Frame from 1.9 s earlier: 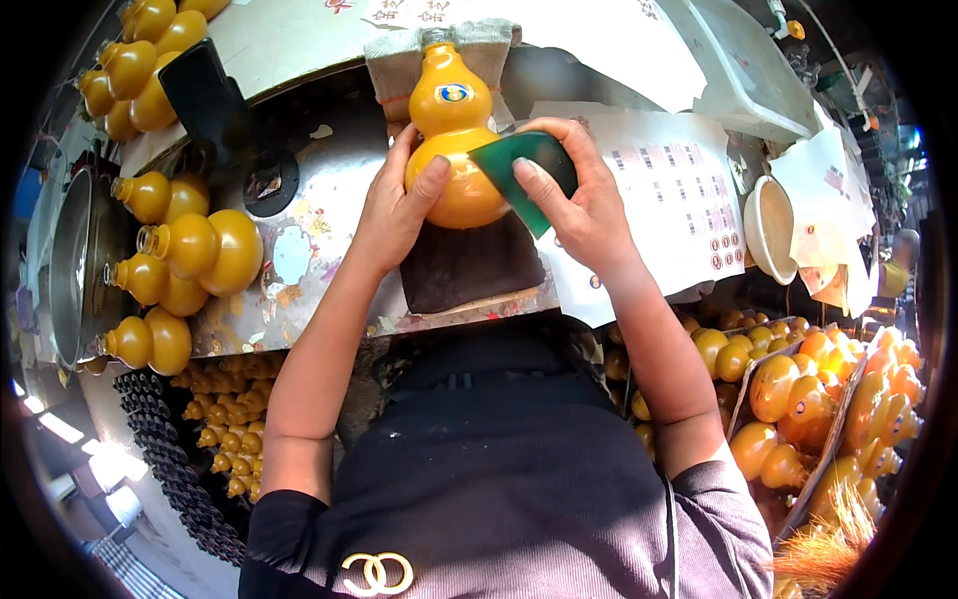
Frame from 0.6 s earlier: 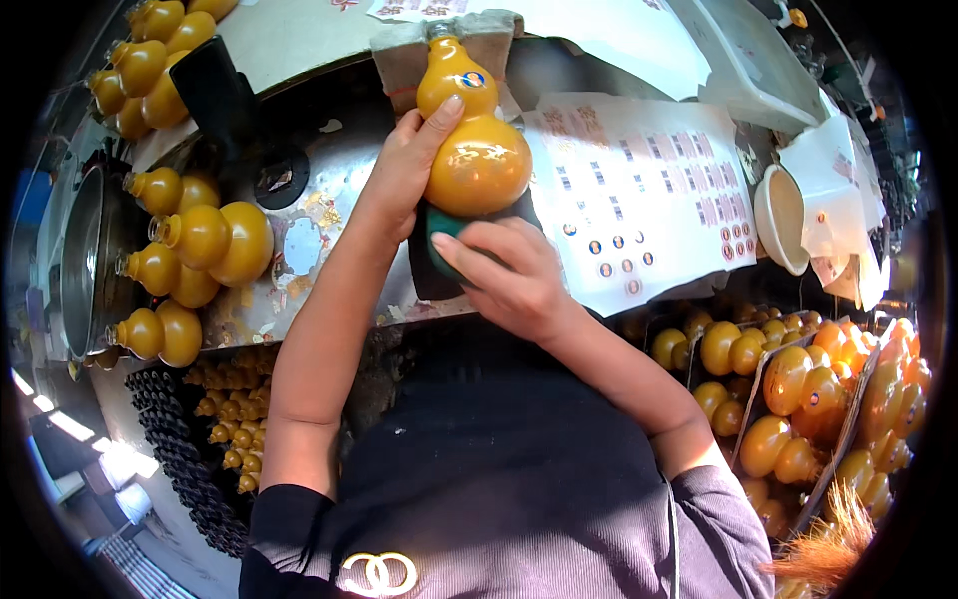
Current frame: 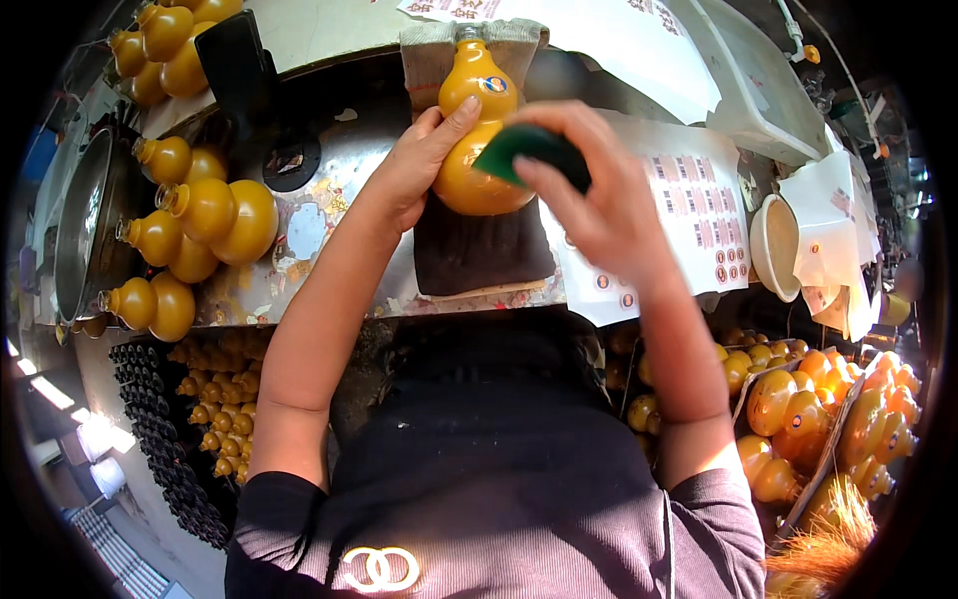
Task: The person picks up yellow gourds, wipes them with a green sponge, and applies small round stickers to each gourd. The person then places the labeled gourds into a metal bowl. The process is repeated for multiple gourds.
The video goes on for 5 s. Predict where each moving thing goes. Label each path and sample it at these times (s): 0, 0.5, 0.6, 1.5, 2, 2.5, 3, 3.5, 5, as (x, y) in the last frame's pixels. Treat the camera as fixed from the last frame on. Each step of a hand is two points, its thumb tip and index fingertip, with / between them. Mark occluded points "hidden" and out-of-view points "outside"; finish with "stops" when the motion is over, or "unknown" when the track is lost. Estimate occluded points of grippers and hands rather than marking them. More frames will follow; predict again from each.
yellow gourd-shaped bottle: (479, 138) (476, 149) (475, 140) (475, 136) (463, 135) (473, 140) (464, 138) (448, 144) (466, 142)
flat green scraper: (530, 157) (481, 117) (512, 88) (527, 102) (548, 252) (678, 323) (726, 261) (758, 211) (673, 325)
left hand: (473, 99)/(482, 111) (446, 101)/(476, 108) (444, 97)/(474, 108) (427, 111)/(458, 121) (415, 154)/(415, 112) (453, 204)/(437, 127) (455, 205)/(417, 124) (449, 208)/(409, 134) (466, 205)/(425, 129)
right hand: (517, 175)/(510, 136) (486, 112)/(477, 76) (512, 96)/(522, 62) (520, 116)/(523, 86) (555, 267)/(553, 247) (707, 282)/(708, 276) (695, 301)/(696, 281) (777, 185)/(774, 188) (698, 280)/(698, 253)

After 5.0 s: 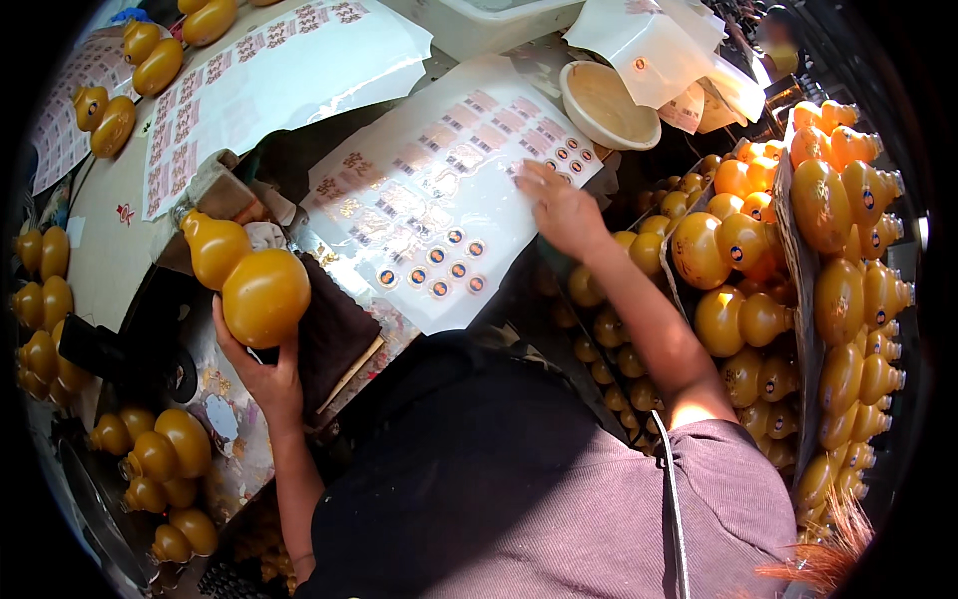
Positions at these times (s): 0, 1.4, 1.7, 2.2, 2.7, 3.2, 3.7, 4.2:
flat green scraper: (551, 258) (483, 282) (390, 352) (398, 319) (388, 293) (382, 290) (439, 219) (417, 265)
small barcode sticker: hidden (377, 203) (269, 331) (288, 321) (289, 305) (288, 301) (285, 313) (285, 313)
left hand: (288, 324)/(217, 299) (297, 324)/(222, 289) (295, 335)/(220, 290) (252, 311)/(217, 279) (272, 318)/(220, 281) (264, 315)/(225, 280) (264, 323)/(224, 287) (258, 322)/(222, 287)
right hand: (543, 202)/(525, 179) (413, 237)/(380, 207) (341, 295)/(260, 314) (303, 280)/(292, 240) (285, 293)/(290, 233) (285, 285)/(289, 233) (381, 183)/(367, 169) (321, 236)/(318, 202)

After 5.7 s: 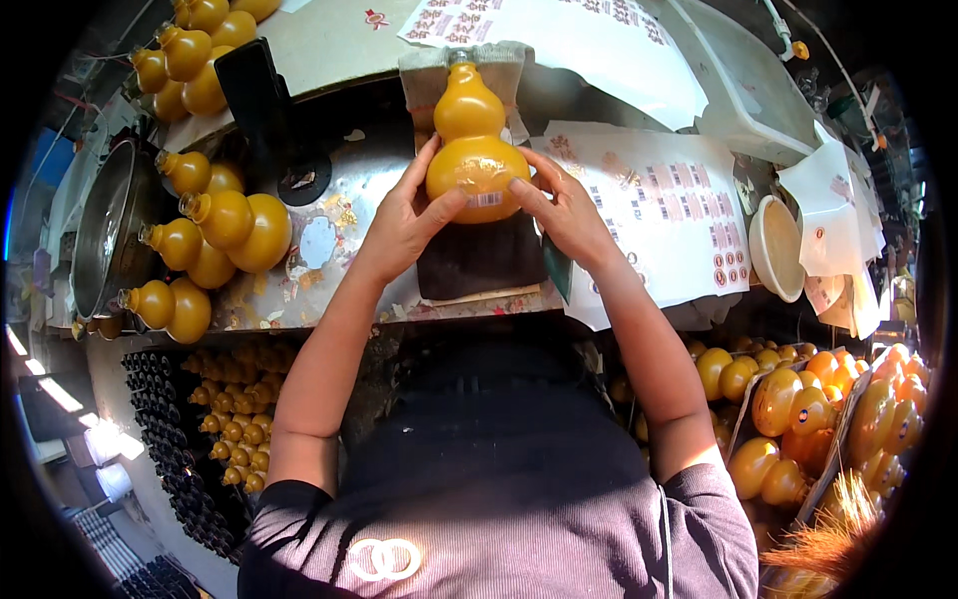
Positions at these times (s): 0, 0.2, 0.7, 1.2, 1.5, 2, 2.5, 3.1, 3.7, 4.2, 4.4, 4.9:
flat green scraper: (557, 264) (553, 270) (552, 272) (550, 270) (548, 271) (549, 272) (541, 225) (561, 213) (558, 228) (550, 248) (552, 242) (540, 248)
left hand: (463, 187)/(437, 139) (472, 197)/(441, 139) (471, 200)/(440, 139) (472, 192)/(440, 139) (475, 198)/(441, 139) (473, 195)/(442, 139) (472, 208)/(444, 143) (476, 195)/(447, 146) (466, 165)/(452, 147) (466, 181)/(445, 144) (460, 166)/(447, 141) (458, 157)/(456, 146)
right hand: (505, 187)/(517, 154) (498, 197)/(517, 155) (499, 197)/(516, 155) (497, 188)/(517, 156) (492, 199)/(517, 154) (511, 184)/(520, 157) (561, 185)/(557, 191) (575, 189)/(565, 188) (497, 161)/(509, 159) (506, 174)/(510, 164) (503, 158)/(506, 164) (503, 154)/(504, 169)

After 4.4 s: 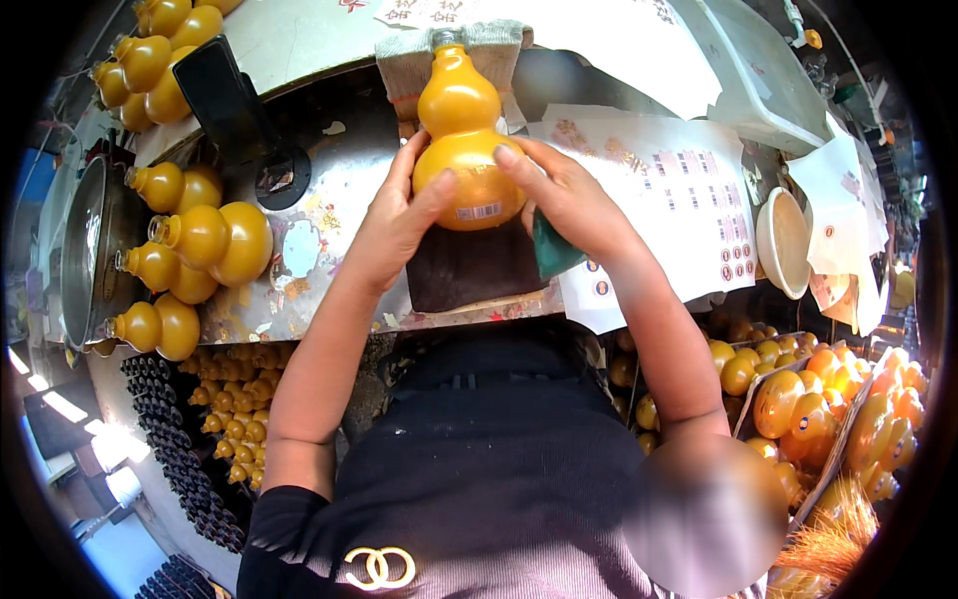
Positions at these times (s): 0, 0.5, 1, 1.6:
flat green scraper: (554, 247) (540, 254) (529, 275) (538, 261)
left hand: (450, 168)/(435, 134) (447, 158)/(446, 139) (466, 187)/(428, 137) (460, 162)/(433, 132)
right hand: (499, 158)/(501, 157) (499, 153)/(500, 162) (495, 182)/(513, 152) (504, 158)/(511, 151)

